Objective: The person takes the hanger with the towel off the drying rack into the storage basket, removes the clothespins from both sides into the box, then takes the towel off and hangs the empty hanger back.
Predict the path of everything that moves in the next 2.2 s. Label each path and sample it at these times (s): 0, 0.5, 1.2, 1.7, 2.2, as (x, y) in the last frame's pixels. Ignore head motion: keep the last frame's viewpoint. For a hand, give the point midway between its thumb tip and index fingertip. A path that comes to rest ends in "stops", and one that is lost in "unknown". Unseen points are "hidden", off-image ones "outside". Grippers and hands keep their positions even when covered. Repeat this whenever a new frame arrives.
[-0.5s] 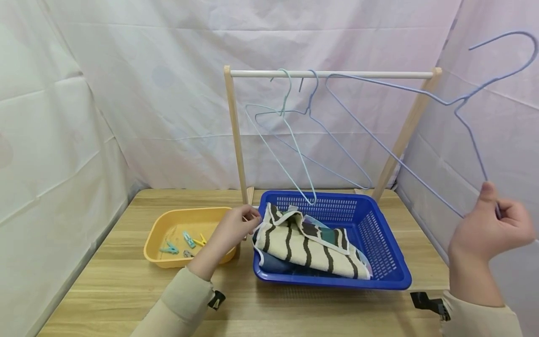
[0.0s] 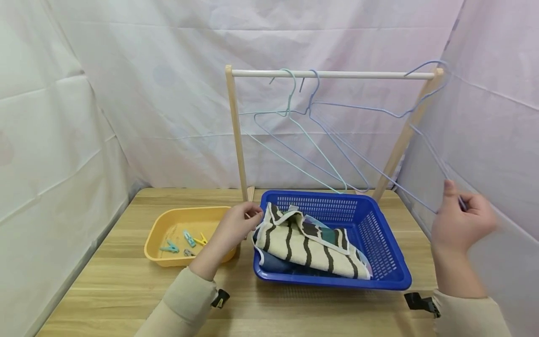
blue wire hanger: (394, 142) (365, 140) (347, 132) (338, 139) (335, 140)
right hand: (454, 194) (424, 183) (401, 171) (394, 174) (389, 175)

